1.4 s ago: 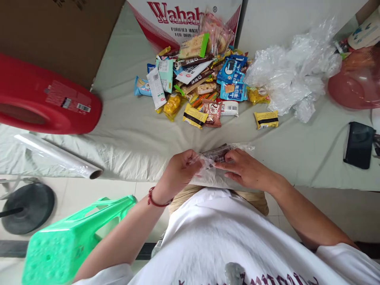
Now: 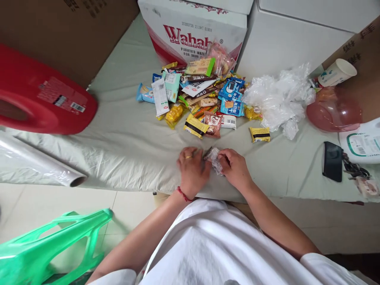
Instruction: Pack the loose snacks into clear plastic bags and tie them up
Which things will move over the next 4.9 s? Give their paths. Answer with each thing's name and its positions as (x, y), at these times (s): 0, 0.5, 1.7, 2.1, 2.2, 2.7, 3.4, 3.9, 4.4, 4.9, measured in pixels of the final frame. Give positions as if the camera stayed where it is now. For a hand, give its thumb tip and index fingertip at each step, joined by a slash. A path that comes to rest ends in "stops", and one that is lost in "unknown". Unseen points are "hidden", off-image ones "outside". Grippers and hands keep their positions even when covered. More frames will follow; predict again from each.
dark snack wrapped in clear film: (214, 158) (224, 163) hidden hidden hidden hidden hidden hidden hidden hidden
translucent red plastic bowl: (334, 111) (334, 111) (334, 107) (330, 93) (326, 84) (326, 80) stops
white paper cup: (337, 73) (337, 73) (337, 73) (338, 61) (336, 57) (341, 45) hidden hidden hidden hidden
clear plastic film sheet: hidden hidden hidden hidden hidden (287, 128) (220, 142) (222, 161) (213, 156) (215, 159)
left hand: (206, 161)/(204, 152) (226, 183)/(240, 178) unknown
right hand: (220, 156)/(217, 158) (245, 163)/(237, 171) (335, 118)/(339, 117) (328, 113)/(326, 111) (323, 103)/(323, 99) (300, 120)/(300, 118) (234, 134)/(234, 135) (240, 146)/(240, 145) (220, 162)/(222, 159) (253, 153)/(258, 145)

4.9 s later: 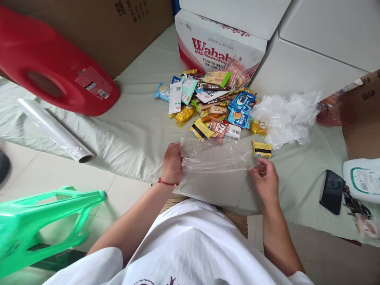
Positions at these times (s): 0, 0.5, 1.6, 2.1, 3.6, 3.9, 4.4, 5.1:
clear plastic film sheet: (214, 165) (212, 168) (220, 178) (219, 167) (220, 175) (217, 175) stops
dark brown and white snack packet: (211, 96) (211, 96) (211, 96) (211, 96) (211, 96) (211, 96) (219, 78) (215, 163)
left hand: (180, 141)/(178, 150) (165, 153)/(165, 155) (217, 158)/(212, 162) (186, 145)/(185, 150) (202, 161)/(205, 149) (203, 162)/(205, 149) (205, 163)/(205, 148) (201, 161)/(204, 147)
right hand: (251, 166)/(257, 160) (229, 165)/(226, 166) (236, 176)/(237, 175) (251, 174)/(250, 176) (223, 171)/(217, 168) (226, 109)/(218, 103) (222, 87)/(221, 82) (215, 173)/(214, 156)

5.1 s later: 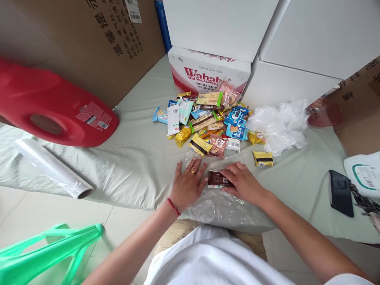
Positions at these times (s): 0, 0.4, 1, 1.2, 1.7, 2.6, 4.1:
dark brown and white snack packet: (221, 179) (226, 184) (223, 181) (225, 181) (216, 182) (211, 180) hidden
beige snack packet with green ends: (203, 121) (203, 121) (203, 121) (203, 121) (203, 121) (203, 121) (213, 180)
left hand: (206, 179)/(207, 164) (207, 200)/(204, 166) (206, 201)/(201, 164) (205, 201)/(199, 164) unknown
right hand: (222, 190)/(219, 172) (225, 183)/(225, 175) (225, 188)/(223, 172) (227, 188)/(224, 173) (217, 191)/(215, 175) (214, 192)/(208, 171) (213, 191)/(209, 171)

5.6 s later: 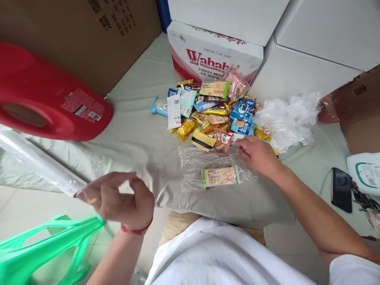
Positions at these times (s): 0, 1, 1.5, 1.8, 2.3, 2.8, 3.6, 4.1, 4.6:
clear plastic film sheet: (215, 170) (218, 176) (216, 178) (218, 178) (232, 178) (232, 180) (222, 176) (217, 181) (236, 180)
beige snack packet with green ends: (220, 176) (218, 174) (218, 177) (217, 178) (222, 176) (220, 177) (218, 174) (216, 180) (234, 179)
left hand: (142, 181)/(144, 176) (213, 185)/(215, 189) unknown
right hand: (236, 151)/(230, 147) (229, 187)/(211, 180) (221, 196)/(210, 183) (221, 196)/(210, 184) (246, 192)/(240, 178) (272, 189)/(263, 189) (227, 173)/(224, 176) (227, 178)/(223, 179) (244, 187)/(240, 187)

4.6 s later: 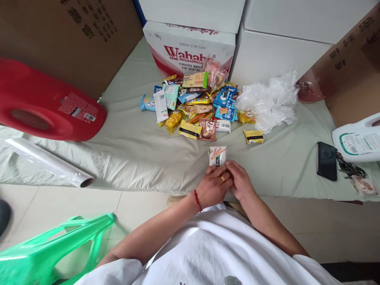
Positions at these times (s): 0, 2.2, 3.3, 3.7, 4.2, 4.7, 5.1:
clear plastic film sheet: (217, 157) hidden (308, 88) stops
beige snack packet with green ends: (217, 157) hidden (308, 88) stops

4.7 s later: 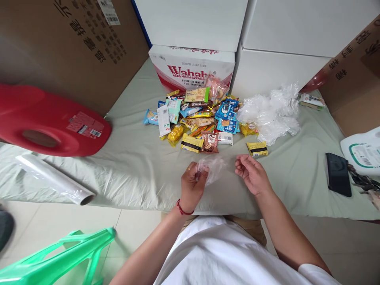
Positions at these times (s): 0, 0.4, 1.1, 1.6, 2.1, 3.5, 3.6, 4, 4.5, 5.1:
clear plastic film sheet: (212, 168) (214, 170) (220, 172) (205, 171) (205, 171) (196, 182) (194, 182) (210, 181) (213, 182) (210, 186)
left hand: (209, 170)/(208, 175) (211, 172)/(211, 175) (188, 163)/(193, 167) (167, 156)/(172, 164) (171, 159)/(180, 165) (160, 172)/(152, 175) (152, 179)/(139, 177) (203, 178)/(204, 179) (188, 183)/(184, 168) (186, 189)/(177, 174)
right hand: (239, 160)/(237, 163) (212, 176)/(214, 177) (246, 173)/(250, 156) (240, 164)/(240, 165) (227, 165)/(226, 166) (215, 203)/(206, 210) (217, 203)/(208, 212) (223, 209)/(223, 216) (251, 214)/(243, 219) (230, 151)/(228, 151)

